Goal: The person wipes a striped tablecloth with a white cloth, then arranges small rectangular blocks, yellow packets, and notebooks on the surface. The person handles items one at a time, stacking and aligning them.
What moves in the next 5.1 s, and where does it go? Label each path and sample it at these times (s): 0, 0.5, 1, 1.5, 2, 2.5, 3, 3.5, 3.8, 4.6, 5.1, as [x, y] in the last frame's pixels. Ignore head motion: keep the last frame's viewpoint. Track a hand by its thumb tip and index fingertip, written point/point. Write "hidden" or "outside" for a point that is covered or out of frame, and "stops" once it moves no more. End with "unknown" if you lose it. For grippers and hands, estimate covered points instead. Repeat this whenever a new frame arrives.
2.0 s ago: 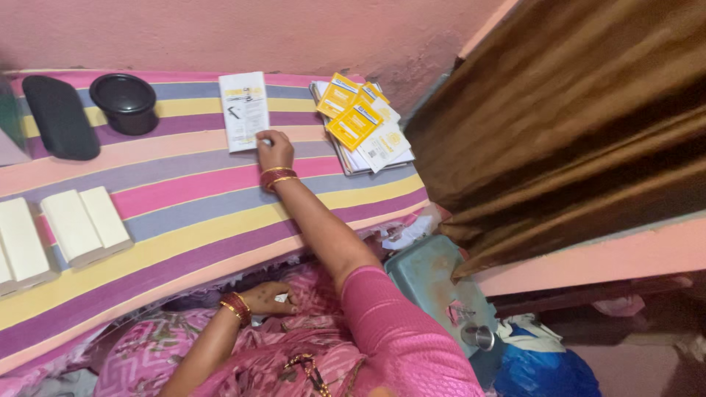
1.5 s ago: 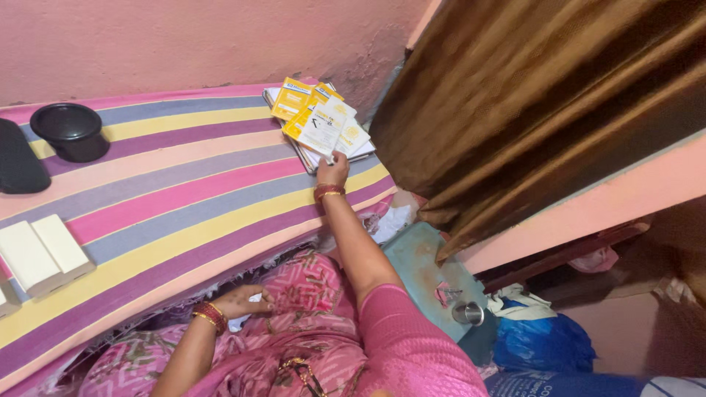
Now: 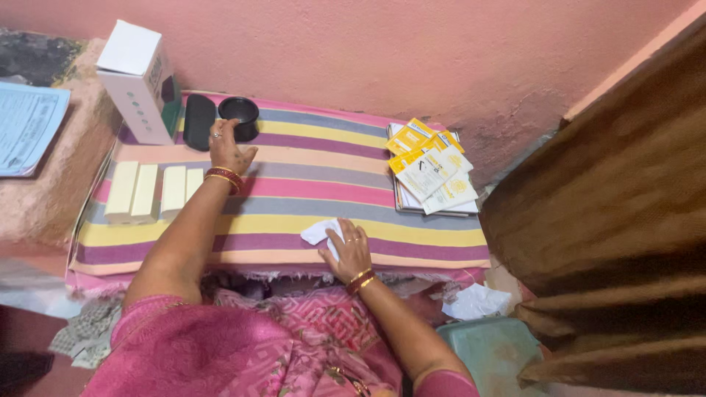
white wiping cloth: [322, 233] [318, 241] [324, 241] [322, 241] [322, 241] [326, 237] [322, 241] [323, 240] [322, 240] [309, 255] [303, 280]
round black container: [239, 117] [268, 118] [381, 151] [377, 157] stops
black glasses case: [199, 121] [199, 121] [199, 121] [203, 119] [327, 137] [348, 148] stops
white 150W product box: [140, 84] [140, 84] [140, 84] [140, 84] [140, 84] [140, 84] [179, 76] [341, 95] [337, 105] stops
cream rectangular block: [181, 190] [181, 190] [181, 190] [181, 190] [181, 190] [181, 190] [181, 190] [181, 190] [181, 190] [221, 192] [401, 227]
left hand: [258, 151]/[236, 121] [282, 134]/[257, 100] [381, 175]/[375, 134] [231, 130]/[215, 104] [327, 161]/[315, 129] [275, 134]/[253, 103] [194, 107]/[139, 89] [334, 121]/[313, 90] [320, 152]/[294, 115] [238, 212]/[220, 181] [404, 244]/[405, 220]
right hand: [322, 250]/[329, 231] [322, 256]/[329, 240] [325, 257]/[331, 240] [327, 255]/[332, 240] [328, 255]/[333, 240] [331, 253]/[336, 238] [328, 256]/[333, 240] [329, 255]/[334, 239] [328, 255]/[332, 240] [332, 266]/[328, 265] [311, 301]/[303, 301]

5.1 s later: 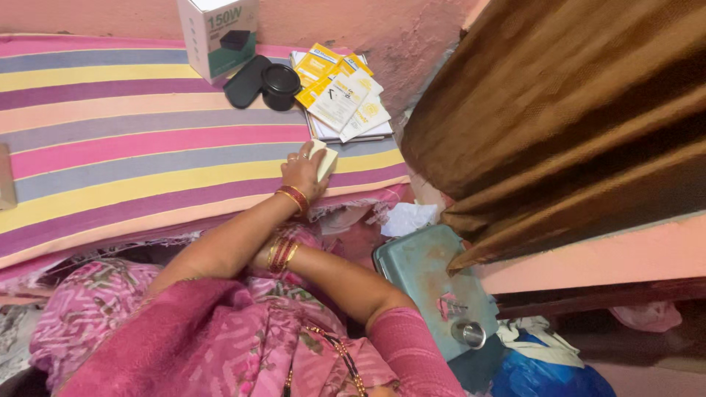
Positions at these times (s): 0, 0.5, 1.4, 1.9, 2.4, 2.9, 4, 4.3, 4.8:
white wiping cloth: [233, 236] [236, 260] [239, 254] [230, 250] [227, 198] [214, 189] [117, 189] [119, 195] [171, 171]
cream rectangular block: [322, 161] [327, 178] stops
cream rectangular block: [6, 176] [6, 176] [257, 146] [288, 157] stops
left hand: [327, 177]/[323, 152] [259, 178]/[236, 145] [264, 170]/[240, 133] [248, 158]/[233, 146] [148, 208]/[133, 196] [189, 200]/[183, 193] [95, 199]/[90, 183] [118, 201]/[93, 207] [156, 183]/[157, 163]
right hand: [248, 255]/[240, 257] [261, 252]/[253, 254] [264, 248]/[254, 247] [253, 246]/[246, 244] [242, 224]/[243, 193] [251, 219]/[259, 182] [252, 223]/[251, 193] [251, 222]/[250, 196] [247, 228]/[240, 209]

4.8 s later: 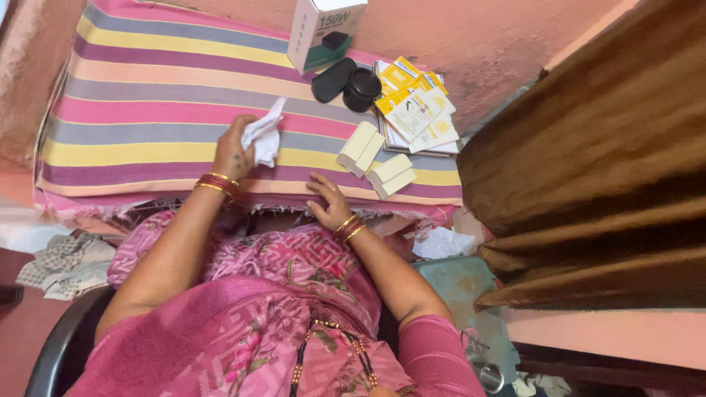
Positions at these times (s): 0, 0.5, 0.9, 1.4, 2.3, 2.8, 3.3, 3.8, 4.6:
white wiping cloth: [264, 135] [329, 156] [217, 88] [282, 79] [193, 29] [199, 18] [104, 45] [87, 92] [267, 115]
left hand: [249, 142]/[255, 125] [304, 182]/[327, 175] [216, 114]/[213, 106] [275, 98]/[277, 90] [211, 66]/[207, 37] [206, 36]/[204, 24] [128, 68]/[114, 52] [116, 116]/[97, 96] [269, 144]/[270, 119]
right hand: [310, 203]/[309, 185] [312, 208]/[310, 190] [313, 210]/[310, 194] [314, 209]/[310, 192] [314, 209]/[309, 198] [315, 210]/[308, 200] [311, 203]/[308, 196] [315, 201]/[312, 195] [314, 206]/[315, 201]

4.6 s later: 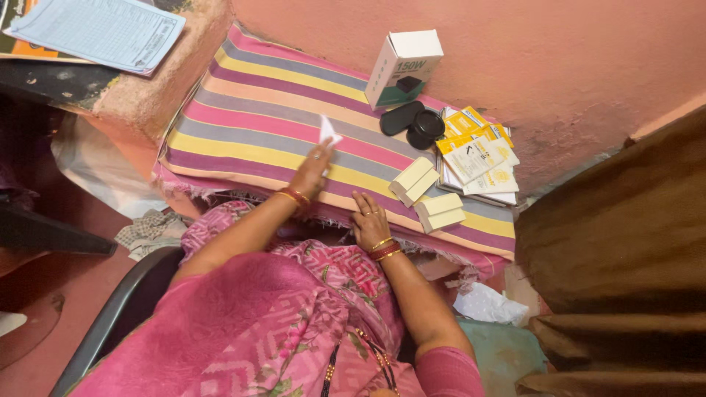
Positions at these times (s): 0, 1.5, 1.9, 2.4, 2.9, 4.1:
white wiping cloth: [329, 133] [351, 136] [356, 131] [242, 98] [206, 130] [364, 162]
left hand: [325, 158]/[330, 138] [346, 152]/[364, 141] [333, 139]/[350, 129] [236, 112]/[230, 96] [206, 149]/[191, 130] [361, 187]/[369, 176]

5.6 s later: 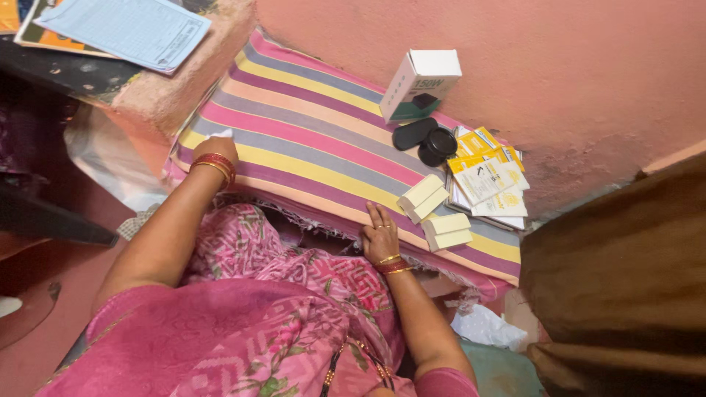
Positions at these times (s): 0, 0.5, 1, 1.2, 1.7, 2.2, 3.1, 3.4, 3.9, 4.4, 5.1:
white wiping cloth: [223, 135] [395, 179] [377, 137] [373, 115] [261, 67] [242, 101] [338, 166] [359, 180] [210, 140] [272, 184] [376, 225]
left hand: [226, 150]/[226, 151] [374, 190]/[394, 189] [361, 134]/[373, 131] [358, 117]/[367, 111] [253, 74]/[252, 69] [231, 113]/[231, 94] [325, 174]/[335, 162] [346, 183]/[353, 177] [204, 146]/[201, 135] [263, 188]/[268, 184] [373, 221]/[379, 215]
right hand: [364, 232]/[367, 233] [364, 237]/[365, 234] [367, 239]/[370, 240] [367, 239]/[367, 237] [367, 244]/[368, 243] [365, 235]/[366, 234] [368, 235]/[370, 235] [369, 238]/[370, 236] [369, 238]/[371, 237] [368, 239]/[371, 240] [384, 226]/[383, 205]

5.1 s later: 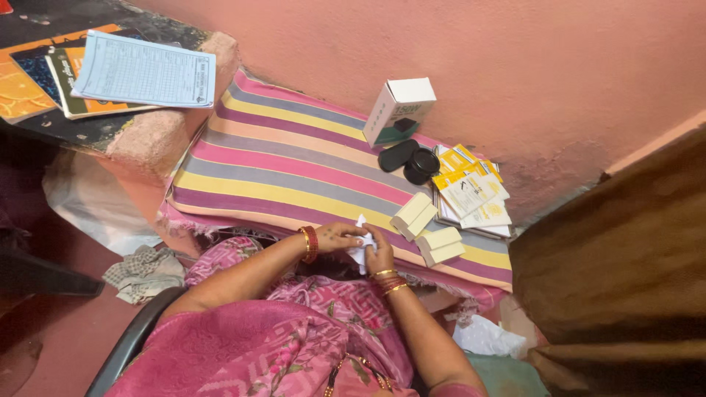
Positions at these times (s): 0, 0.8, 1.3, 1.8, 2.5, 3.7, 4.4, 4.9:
round black container: [421, 165] [421, 165] [421, 165] [421, 165] [421, 165] [421, 165] [421, 165] [388, 146]
black glasses case: [397, 156] [397, 156] [397, 156] [397, 156] [397, 156] [281, 108] stops
white 150W product box: [398, 111] [398, 110] [302, 67] [245, 66] [248, 71] stops
left hand: [358, 240]/[363, 234] [386, 135]/[368, 100] [301, 104]/[271, 81] [254, 102]/[221, 81] [264, 111]/[218, 90] [286, 132]/[261, 109] [368, 159]/[363, 130] [392, 163]/[383, 133]

